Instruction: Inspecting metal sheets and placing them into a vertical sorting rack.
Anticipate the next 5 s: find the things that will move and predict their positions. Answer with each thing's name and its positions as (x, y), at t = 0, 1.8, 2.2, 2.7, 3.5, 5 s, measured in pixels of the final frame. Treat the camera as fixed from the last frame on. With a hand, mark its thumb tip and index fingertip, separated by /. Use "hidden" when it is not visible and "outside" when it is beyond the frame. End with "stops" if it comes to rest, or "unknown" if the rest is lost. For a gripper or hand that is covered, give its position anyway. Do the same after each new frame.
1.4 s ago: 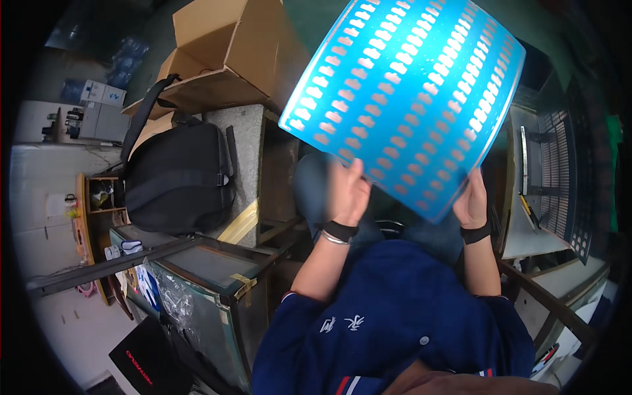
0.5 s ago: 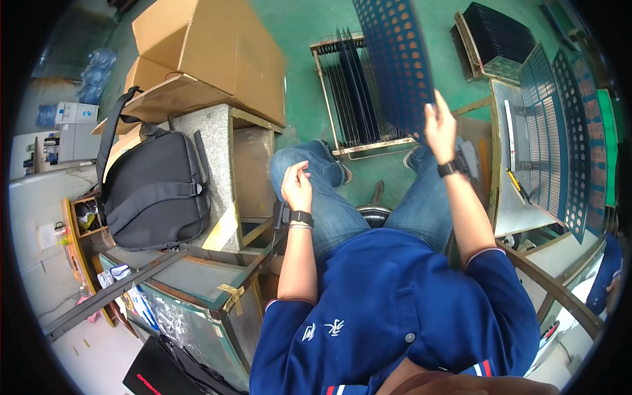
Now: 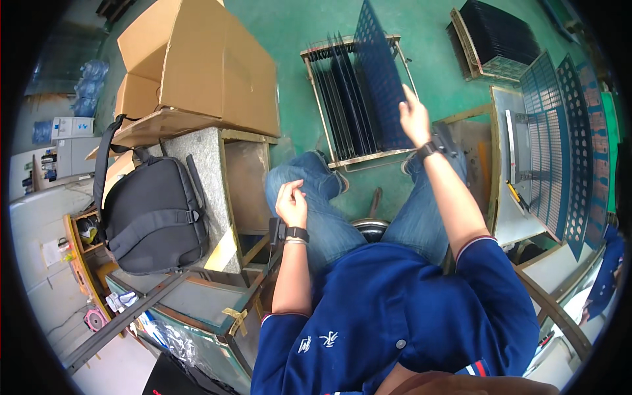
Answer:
blue metal sheet with copper pattern: hidden (359, 150) (351, 152) (373, 135) (368, 157) (365, 158)
left hand: (294, 189)/(300, 182) (263, 180)/(271, 158) (259, 184)/(266, 162) (261, 199)/(265, 175) (257, 184)/(243, 162) (241, 212)/(242, 190)
right hand: (400, 104)/(402, 86) (499, 167)/(475, 146) (491, 165)/(471, 144) (498, 128)/(490, 105) (491, 130)/(474, 112) (504, 144)/(489, 128)

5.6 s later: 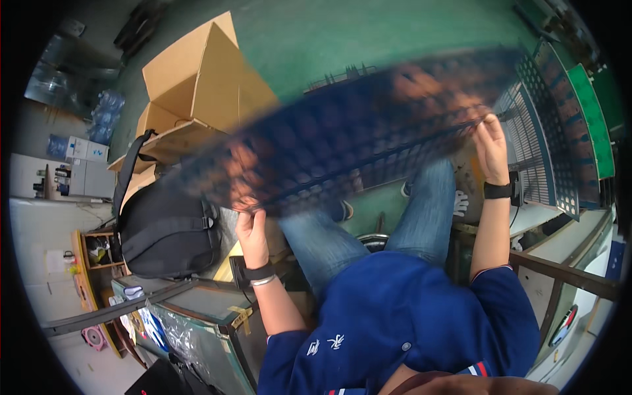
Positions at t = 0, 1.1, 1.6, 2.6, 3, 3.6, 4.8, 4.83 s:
blue metal sheet with copper pattern: (351, 133) (379, 166) (391, 97) (364, 107) hidden hidden hidden hidden
blue metal sheet with copper pattern: hidden hidden hidden hidden (354, 119) (383, 92) (350, 153) (353, 151)
left hand: (260, 213)/(259, 205) (263, 201)/(268, 186) (333, 166)/(341, 166) (300, 201)/(302, 196) (301, 203)/(304, 199) (300, 198)/(304, 194) (281, 181)/(292, 173) (282, 180)/(294, 173)
right hand: (481, 124)/(478, 115) (478, 119)/(459, 109) (445, 154)/(438, 141) (379, 127)/(380, 113) (364, 158)/(362, 145) (447, 108)/(442, 102) (473, 147)/(446, 142) (473, 148)/(447, 142)

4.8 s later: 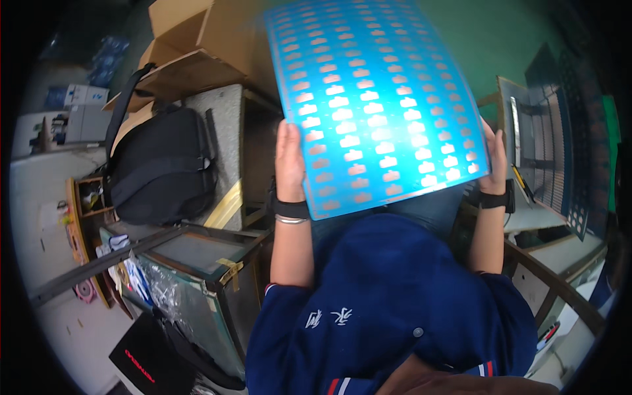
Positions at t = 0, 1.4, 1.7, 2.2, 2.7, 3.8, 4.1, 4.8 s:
blue metal sheet with copper pattern: (375, 104) (407, 101) (394, 92) (394, 97) (389, 88) (388, 62) (385, 60) hidden
left hand: (291, 124)/(304, 119) (299, 121)/(293, 114) (290, 125)/(289, 112) (294, 133)/(292, 122) (296, 137)/(296, 129) (298, 150)/(303, 143) (300, 151)/(305, 144) (298, 159)/(305, 150)
right hand: (500, 129)/(473, 116) (500, 101)/(499, 92) (504, 108)/(499, 97) (499, 113)/(497, 101) (495, 116)/(495, 103) (412, 92)/(416, 79) (404, 77)/(405, 64) (375, 116)/(376, 111)

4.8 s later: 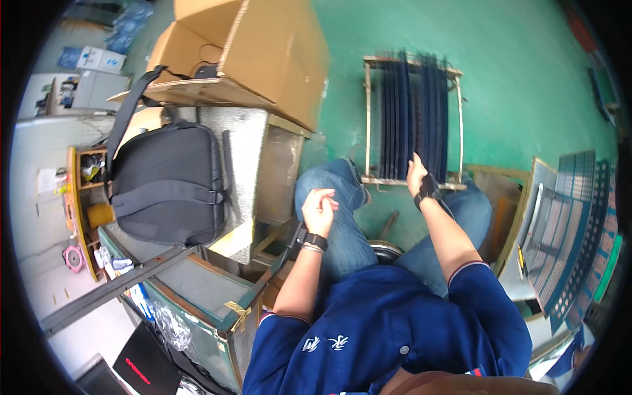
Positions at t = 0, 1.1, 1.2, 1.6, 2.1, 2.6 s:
blue metal sheet with copper pattern: (413, 117) (453, 166) (444, 177) (430, 193) (421, 200) (430, 185)
left hand: (324, 198)/(333, 191) (343, 180)/(365, 166) (345, 189)/(360, 169) (333, 194)/(344, 172) (329, 199)/(338, 178) (351, 230)/(361, 203)
right hand: (410, 161)/(412, 155) (526, 249)/(519, 231) (523, 245)/(516, 224) (537, 240)/(519, 212) (531, 235)/(514, 209) (513, 229)/(506, 209)

